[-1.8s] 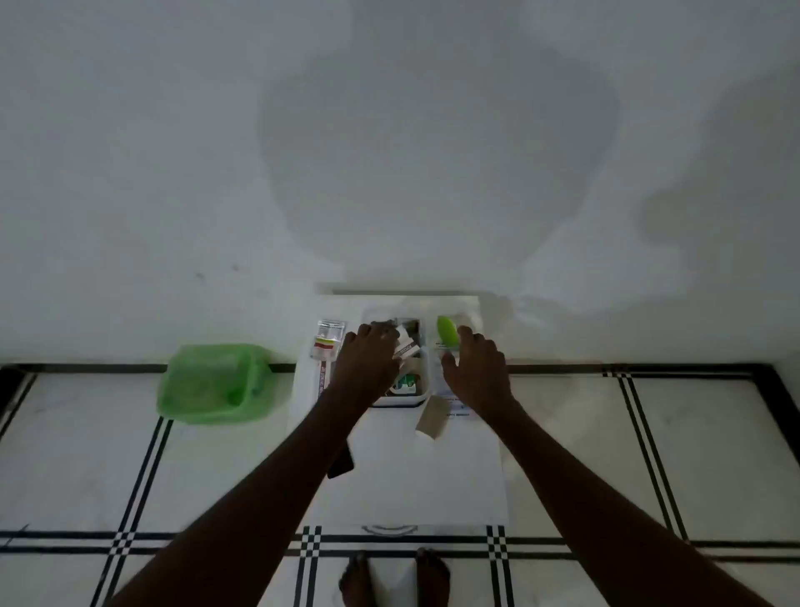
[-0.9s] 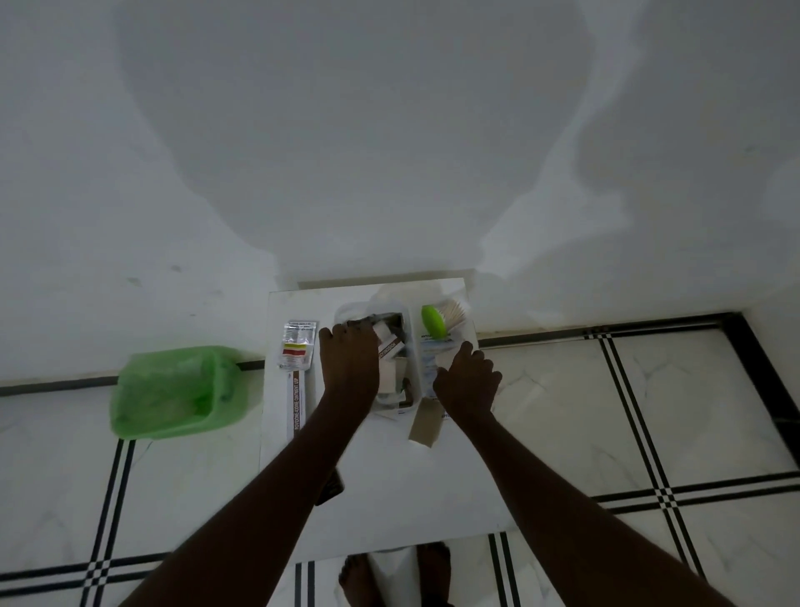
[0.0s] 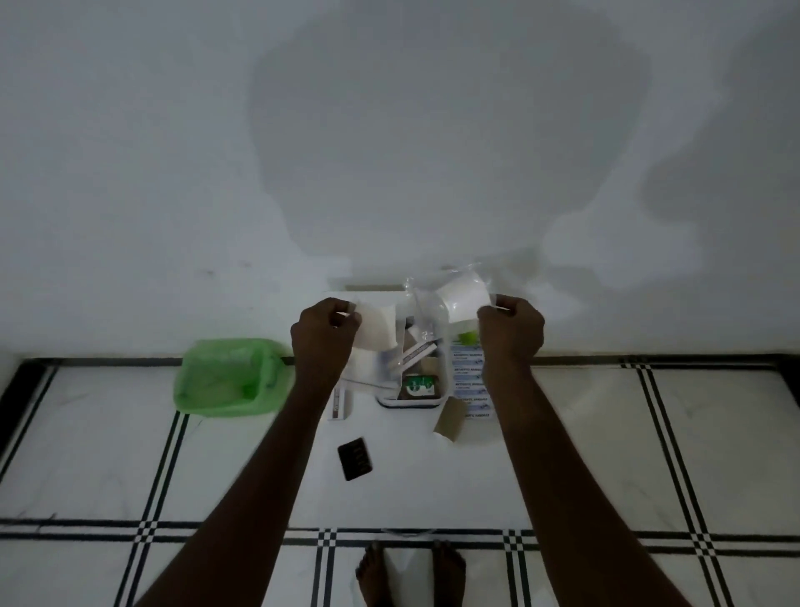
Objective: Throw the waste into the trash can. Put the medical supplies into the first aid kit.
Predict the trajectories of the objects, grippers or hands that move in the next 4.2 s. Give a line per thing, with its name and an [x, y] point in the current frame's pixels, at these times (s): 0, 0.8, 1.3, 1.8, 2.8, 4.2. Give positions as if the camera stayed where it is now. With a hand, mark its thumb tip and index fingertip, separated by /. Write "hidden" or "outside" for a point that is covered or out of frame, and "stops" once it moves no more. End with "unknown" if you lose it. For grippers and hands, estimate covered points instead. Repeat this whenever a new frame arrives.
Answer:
clear wrapper with beige patch: [372, 335] [184, 373] [211, 384] hidden hidden hidden
clear wrapper with white patch: [458, 298] [228, 361] [242, 375] [249, 381] stops
beige bandage roll: [450, 418] [450, 418] [450, 418] [450, 418] [450, 418] [401, 361]
left hand: [355, 314]/[354, 310] [174, 379]/[169, 379] [201, 384]/[199, 389] [182, 372]/[186, 371] [379, 337]/[399, 342] [365, 469]/[368, 442]
right hand: [487, 313]/[492, 299] [218, 368]/[217, 368] [227, 377]/[238, 376] [209, 363]/[215, 368] [449, 333]/[443, 339] [389, 367]/[416, 348]

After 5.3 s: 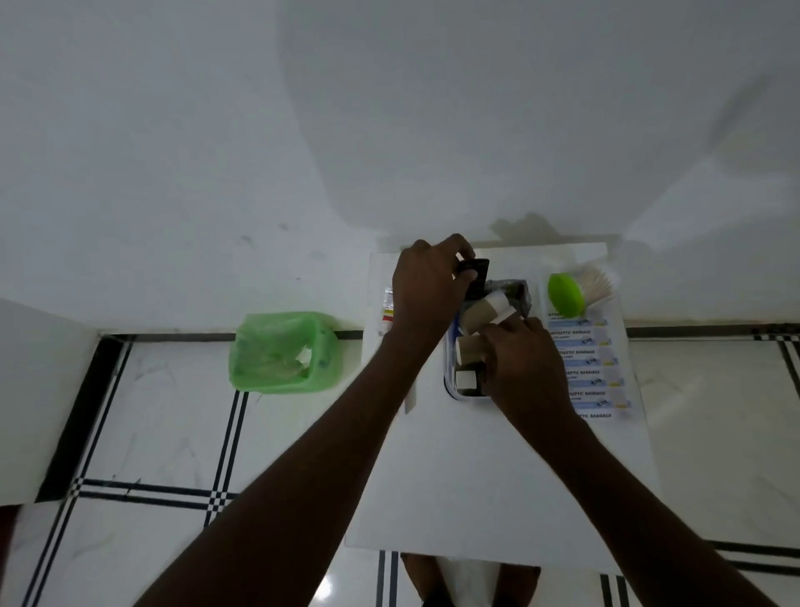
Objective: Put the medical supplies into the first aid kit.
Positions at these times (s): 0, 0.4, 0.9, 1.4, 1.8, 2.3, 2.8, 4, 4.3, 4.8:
black blister pack: [474, 275] [483, 289] [479, 290] [474, 292] hidden hidden hidden hidden hidden hidden
cotton swab jar with green lid: [580, 290] [580, 290] [574, 287] [589, 252] [474, 295] [480, 305] [466, 304] stops
long white ointment box: [410, 398] [410, 398] [410, 398] [410, 398] [410, 398] [378, 349] [507, 318] [522, 303] stops
silver pill strip with red and yellow stripes: [389, 312] [389, 312] [389, 312] [389, 312] [389, 312] [389, 312] [389, 312] [395, 311] [396, 311] [390, 296]
left hand: [470, 273]/[467, 260] [459, 295]/[459, 295] [484, 273]/[482, 264] [448, 304]/[450, 286] [410, 365]/[399, 344] [405, 365]/[386, 334] [510, 325]/[507, 299] [427, 301]/[430, 277] [399, 331]/[369, 311] [393, 319]/[382, 322]
right hand: [490, 360]/[492, 340] [483, 374]/[487, 342] [572, 282]/[593, 259] [570, 251]/[612, 221] [440, 300]/[485, 276] [469, 303]/[491, 278] [517, 300]/[521, 292] [511, 322]/[522, 280] [444, 317]/[454, 276] [437, 322]/[451, 289]

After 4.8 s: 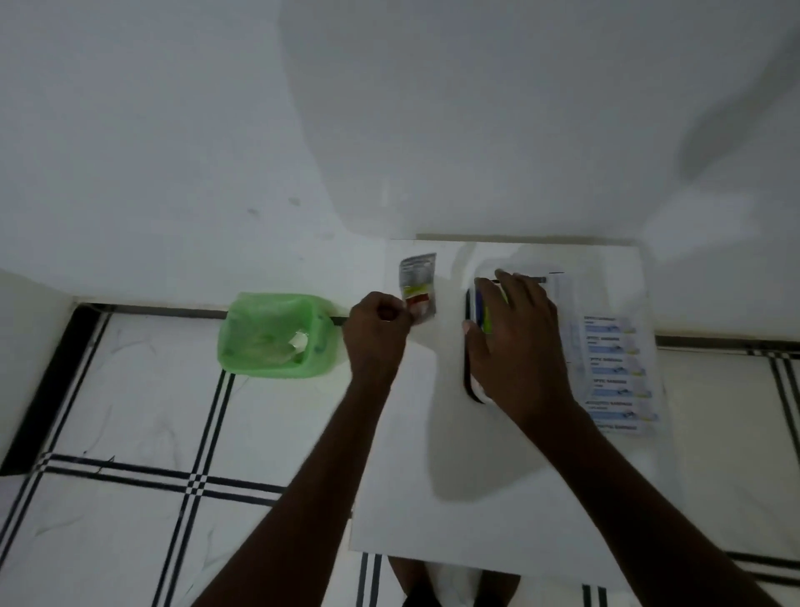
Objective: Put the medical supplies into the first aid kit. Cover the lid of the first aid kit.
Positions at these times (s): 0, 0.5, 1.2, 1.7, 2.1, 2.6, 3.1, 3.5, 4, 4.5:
silver pill strip with red and yellow stripes: [418, 287] [548, 349] [555, 361] hidden hidden hidden hidden hidden hidden hidden
sheet of antiseptic bandages: [616, 374] [608, 360] [641, 361] [561, 335] [549, 335] [546, 337] [546, 337] [546, 337] hidden hidden
black first aid lid: hidden hidden hidden hidden hidden [565, 350] [654, 335] [579, 333] [541, 342] [538, 332]
clear plastic first aid box: [520, 335] [520, 335] [520, 335] [520, 335] [520, 335] [514, 335] [535, 334] stops
left hand: [417, 312]/[405, 314] [536, 354]/[514, 322] [505, 335]/[512, 326] [484, 309]/[492, 300] [506, 328]/[489, 285] [462, 323]/[464, 315] [481, 322]/[481, 314] [471, 323]/[478, 324] [488, 321]/[487, 309] [487, 303]/[478, 304]
right hand: [472, 320]/[487, 284] [595, 382]/[654, 363] [647, 352]/[653, 332] [578, 328]/[584, 319] [554, 337]/[577, 324] [556, 356]/[557, 361] [657, 321]/[670, 305] [512, 339]/[523, 319] [599, 326]/[599, 319] [580, 322]/[585, 321]

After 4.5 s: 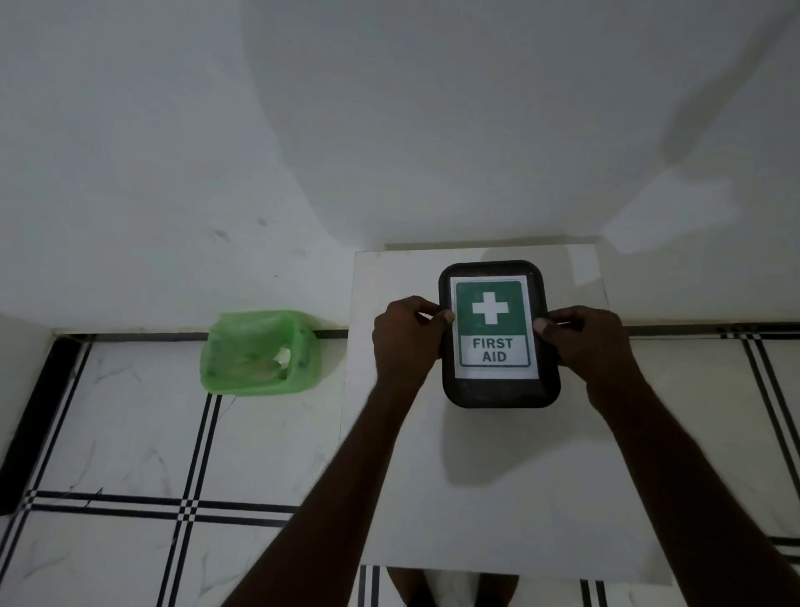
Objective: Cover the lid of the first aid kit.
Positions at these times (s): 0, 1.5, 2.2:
left hand: [446, 310]/[439, 311] [454, 266]/[447, 283] [461, 260]/[452, 274]
right hand: [536, 321]/[542, 320] [522, 255]/[529, 276] [528, 267]/[528, 285]

